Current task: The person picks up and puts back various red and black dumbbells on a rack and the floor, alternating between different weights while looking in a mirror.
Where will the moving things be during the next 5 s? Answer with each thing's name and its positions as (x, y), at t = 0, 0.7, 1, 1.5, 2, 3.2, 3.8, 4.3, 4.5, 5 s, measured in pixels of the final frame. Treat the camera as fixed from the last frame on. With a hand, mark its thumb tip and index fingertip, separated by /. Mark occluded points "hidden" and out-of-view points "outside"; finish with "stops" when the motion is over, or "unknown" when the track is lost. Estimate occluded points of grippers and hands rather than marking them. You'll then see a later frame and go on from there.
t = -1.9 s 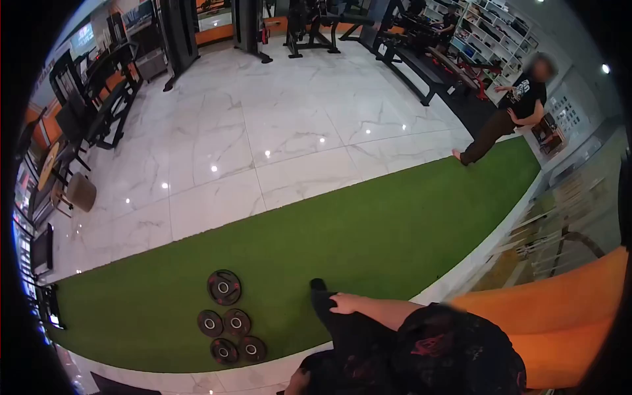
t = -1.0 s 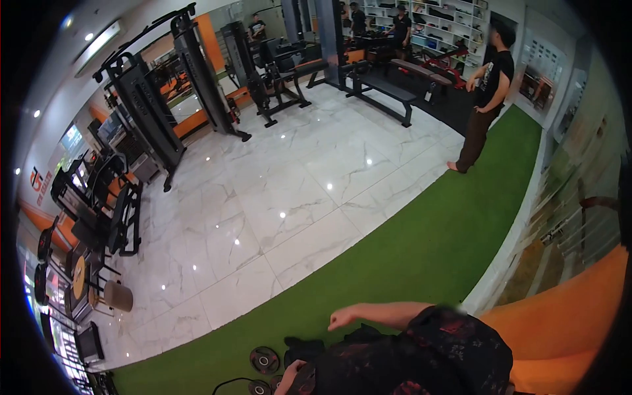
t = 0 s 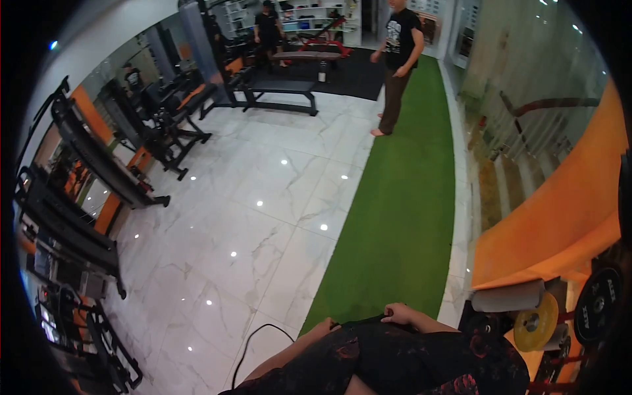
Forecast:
left hand: (340, 327)/(334, 326) (389, 240)/(387, 245) (394, 198)/(390, 200) (380, 110)/(376, 108) (387, 92)/(384, 93) (392, 58)/(386, 63) (376, 47)/(372, 51) (361, 36)/(358, 40) (360, 34)/(357, 38) (352, 29)/(349, 32)
right hand: (381, 322)/(387, 315) (426, 241)/(422, 242) (415, 199)/(412, 200) (415, 122)/(416, 122) (416, 100)/(417, 102) (418, 67)/(419, 72) (397, 42)/(399, 45) (402, 41)/(404, 45) (399, 41)/(401, 45) (370, 27)/(370, 29)

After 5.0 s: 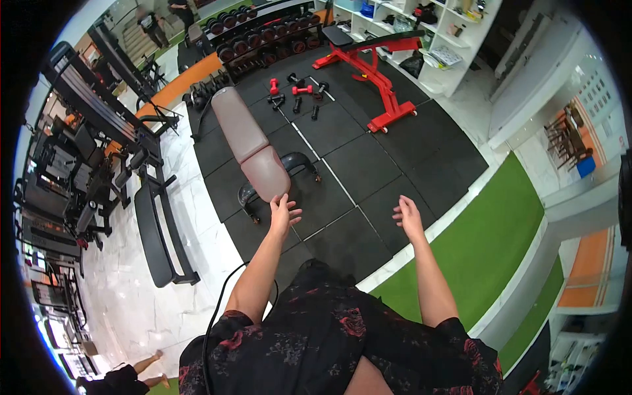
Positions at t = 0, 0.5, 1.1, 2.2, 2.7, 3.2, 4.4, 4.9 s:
left hand: (286, 195)/(279, 196) (300, 122)/(293, 130) (318, 66)/(311, 73) (301, 27)/(293, 33) (294, 18)/(287, 24) (291, 14)/(285, 20) (280, 11)/(276, 16) (280, 10)/(276, 14)
right hand: (401, 200)/(401, 197) (407, 136)/(407, 142) (402, 70)/(401, 76) (350, 18)/(351, 23) (324, 5)/(324, 10) (315, 3)/(315, 8) (279, 3)/(279, 7) (281, 2)/(279, 5)

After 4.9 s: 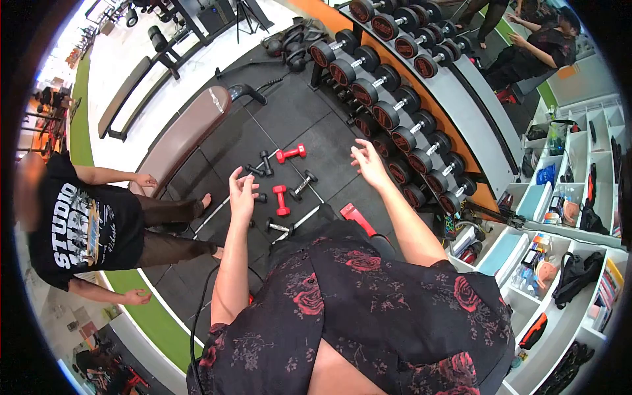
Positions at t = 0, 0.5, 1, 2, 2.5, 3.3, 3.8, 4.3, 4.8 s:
left hand: (249, 176)/(242, 168) (228, 209)/(219, 197) (206, 227)/(198, 216) (204, 233)/(178, 220) (202, 236)/(172, 225) (211, 221)/(181, 203) (218, 219)/(199, 200) stops
right hand: (352, 149)/(356, 142) (337, 189)/(347, 176) (310, 195)/(326, 175) (301, 198)/(314, 168) (287, 199)/(299, 164) (314, 191)/(336, 159) (333, 197)/(357, 172) stops

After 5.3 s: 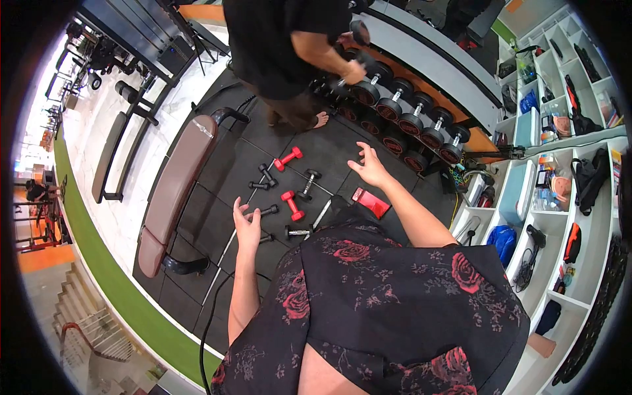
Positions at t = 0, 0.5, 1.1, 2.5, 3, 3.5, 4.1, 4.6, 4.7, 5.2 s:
right hand: (349, 164)/(359, 143) (340, 170)/(349, 146) (298, 207)/(298, 181) (320, 207)/(316, 198) (324, 181)/(318, 171) (346, 159)/(342, 151) (340, 159)/(336, 151) (339, 162)/(334, 154) (340, 166)/(334, 157) (328, 185)/(320, 177)

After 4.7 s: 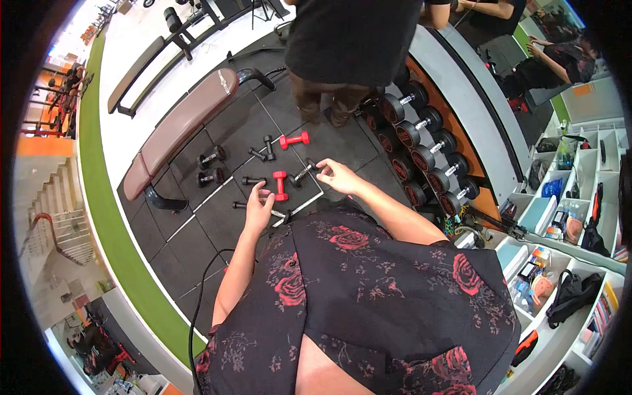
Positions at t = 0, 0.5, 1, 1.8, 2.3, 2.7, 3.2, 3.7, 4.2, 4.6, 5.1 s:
left hand: (272, 196)/(264, 183) (269, 202)/(260, 190) (260, 211)/(251, 201) (252, 212)/(242, 202) (256, 212)/(246, 201) (256, 213)/(245, 202) (254, 216)/(244, 206) (251, 218)/(242, 207) (252, 222)/(243, 212) (245, 233)/(237, 225) (242, 230)/(236, 222)
right hand: (319, 177)/(319, 165) (297, 192)/(294, 181) (285, 198)/(284, 186) (281, 199)/(279, 187) (286, 199)/(284, 188) (284, 198)/(284, 187) (282, 202)/(280, 191) (280, 204)/(278, 193) (280, 207)/(280, 196) (273, 209)/(272, 199) (273, 211)/(272, 199)

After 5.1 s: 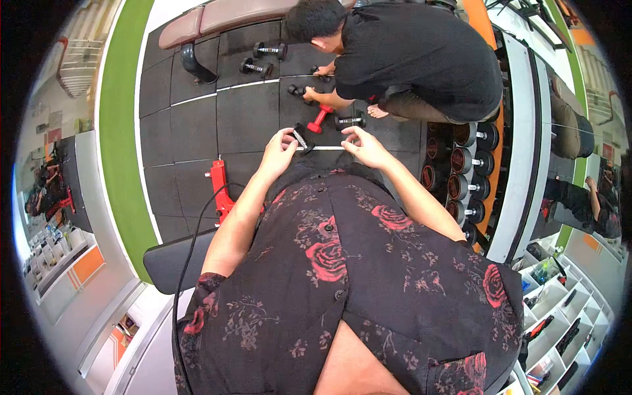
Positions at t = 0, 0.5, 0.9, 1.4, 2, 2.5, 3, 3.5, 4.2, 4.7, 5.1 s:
left hand: (297, 142)/(292, 130) (302, 138)/(298, 126) (311, 133)/(309, 120) (330, 124)/(330, 110) (338, 108)/(342, 96) (344, 111)/(348, 100) (353, 115)/(359, 104) (355, 120)/(362, 111) (353, 122)/(358, 113) (347, 124)/(350, 112) (313, 141)/(315, 127)
right hand: (343, 145)/(345, 133) (348, 144)/(350, 133) (356, 142)/(357, 132) (373, 142)/(377, 131) (384, 130)/(391, 121) (389, 133)/(396, 125) (396, 141)/(403, 134) (398, 150)/(405, 144) (393, 153)/(401, 147) (387, 152)/(396, 143) (367, 154)/(374, 146)

